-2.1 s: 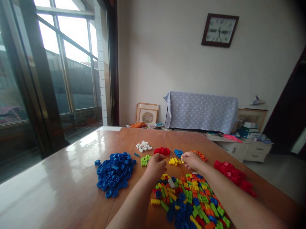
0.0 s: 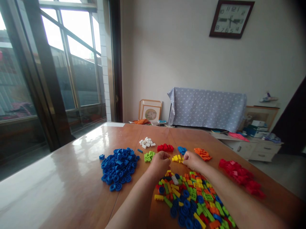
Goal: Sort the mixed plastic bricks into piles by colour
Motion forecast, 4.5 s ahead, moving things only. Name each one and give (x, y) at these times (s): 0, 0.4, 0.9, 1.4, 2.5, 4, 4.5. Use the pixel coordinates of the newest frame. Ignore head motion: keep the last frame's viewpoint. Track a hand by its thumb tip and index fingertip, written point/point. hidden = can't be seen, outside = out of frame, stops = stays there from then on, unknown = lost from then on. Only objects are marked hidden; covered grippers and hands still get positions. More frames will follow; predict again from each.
white brick: (175, 180) (175, 180) (175, 180) (175, 180) (175, 180) (176, 178) (172, 165)
left hand: (170, 163)/(171, 158) (173, 164)/(171, 158) (170, 158)/(167, 153) (170, 158)/(169, 156) (169, 157)/(169, 156) (179, 186)/(176, 177) (176, 168)/(174, 165)
right hand: (185, 163)/(185, 162) (180, 157)/(179, 157) (185, 153)/(185, 154) (185, 154)/(185, 156) (183, 158)/(185, 161) (187, 157)/(192, 167) (176, 160)/(176, 167)

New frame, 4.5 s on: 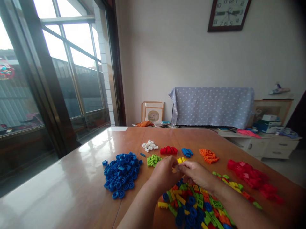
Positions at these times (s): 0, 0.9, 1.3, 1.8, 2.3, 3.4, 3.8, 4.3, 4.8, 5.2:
white brick: (175, 170) (153, 150) hidden hidden hidden hidden hidden hidden hidden hidden
small yellow brick: hidden hidden hidden hidden hidden hidden (182, 165) (193, 160) (191, 160) (189, 160)
left hand: (179, 173)/(177, 169) (135, 150)/(135, 149) (136, 149)/(136, 148) (141, 148)/(140, 147) (162, 153)/(161, 154) (173, 173)/(176, 173) (178, 172)/(182, 165) (177, 164)/(178, 155) (177, 163)/(178, 158) (177, 162)/(178, 160)
right hand: (179, 165)/(179, 172) (151, 148)/(153, 148) (151, 142)/(152, 142) (187, 149)/(187, 151) (203, 153)/(208, 164) (192, 158)/(195, 166) (184, 164)/(185, 170) (194, 161)/(195, 161) (192, 160)/(194, 162) (191, 160)/(192, 163)

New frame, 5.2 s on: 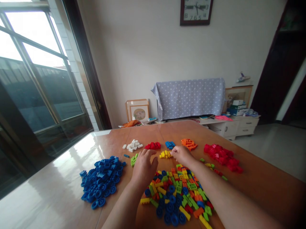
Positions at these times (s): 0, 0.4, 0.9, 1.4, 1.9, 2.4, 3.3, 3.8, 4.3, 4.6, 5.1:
yellow brick: hidden hidden hidden (160, 172) (162, 172) (165, 173) (158, 158) (156, 153) (163, 152) (162, 153) (162, 155)
left hand: (156, 158)/(157, 155) (154, 158)/(155, 155) (153, 159)/(155, 156) (155, 172)/(159, 170) (161, 188)/(163, 187) (161, 180)/(163, 177) unknown
right hand: (172, 152)/(174, 155) (175, 154)/(173, 156) (175, 154)/(172, 154) (176, 156)/(177, 160) (176, 153)/(177, 157) (175, 153)/(176, 157) (190, 137)/(188, 141) stops

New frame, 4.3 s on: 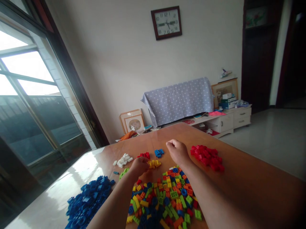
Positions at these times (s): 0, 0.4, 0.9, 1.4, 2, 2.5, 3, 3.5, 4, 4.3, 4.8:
left hand: (151, 167)/(149, 163) (151, 168)/(150, 162) (149, 161)/(148, 161) (140, 174)/(140, 172) (139, 206)/(139, 199) (136, 208)/(139, 200) (139, 205)/(144, 202) (143, 207)/(145, 206) (144, 188)/(144, 189) (147, 179)/(146, 182) (141, 176)/(143, 173)

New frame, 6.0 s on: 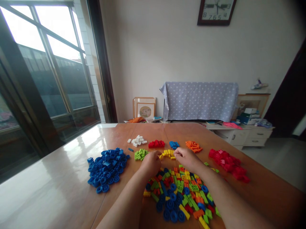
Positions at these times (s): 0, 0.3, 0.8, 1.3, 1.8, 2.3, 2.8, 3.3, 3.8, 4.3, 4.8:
long yellow brick: (161, 156) (160, 158) (165, 160) (167, 160) (167, 158) (167, 156) stops
left hand: (158, 161)/(162, 156) (158, 161)/(161, 157) (162, 164)/(166, 164) (164, 163)/(169, 159) (162, 160)/(165, 155) (163, 162)/(166, 156) (166, 157)/(166, 154) (167, 157)/(167, 157) stops
right hand: (176, 155)/(176, 158) (176, 154)/(176, 158) (176, 154)/(175, 157) (177, 154)/(175, 156) (175, 157)/(170, 153) (174, 159)/(168, 156) (180, 148)/(176, 148) (191, 136)/(188, 140) (198, 134)/(197, 139) (201, 133)/(199, 139) (201, 133)/(199, 138)

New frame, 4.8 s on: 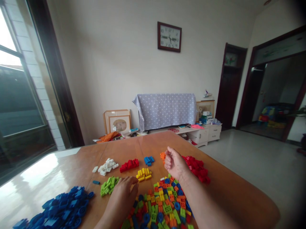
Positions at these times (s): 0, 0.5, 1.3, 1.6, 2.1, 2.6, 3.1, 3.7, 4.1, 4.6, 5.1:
small orange brick: hidden hidden hidden hidden hidden hidden hidden (159, 181) (156, 185) (151, 179) (168, 161)
left hand: (137, 184)/(139, 185) (137, 184)/(139, 185) (136, 189)/(139, 188) (136, 192)/(139, 190) (135, 194)/(139, 192) (134, 197)/(139, 193) (136, 194)/(139, 193) stops
right hand: (168, 148)/(168, 154) (168, 148)/(167, 154) (161, 172)/(160, 174) (163, 182)/(162, 185) (158, 191)/(158, 190) (163, 197)/(159, 188) (160, 190)/(158, 189) (158, 190)/(156, 184) (156, 192)/(155, 187) (152, 182)/(153, 182) (169, 160)/(170, 160)

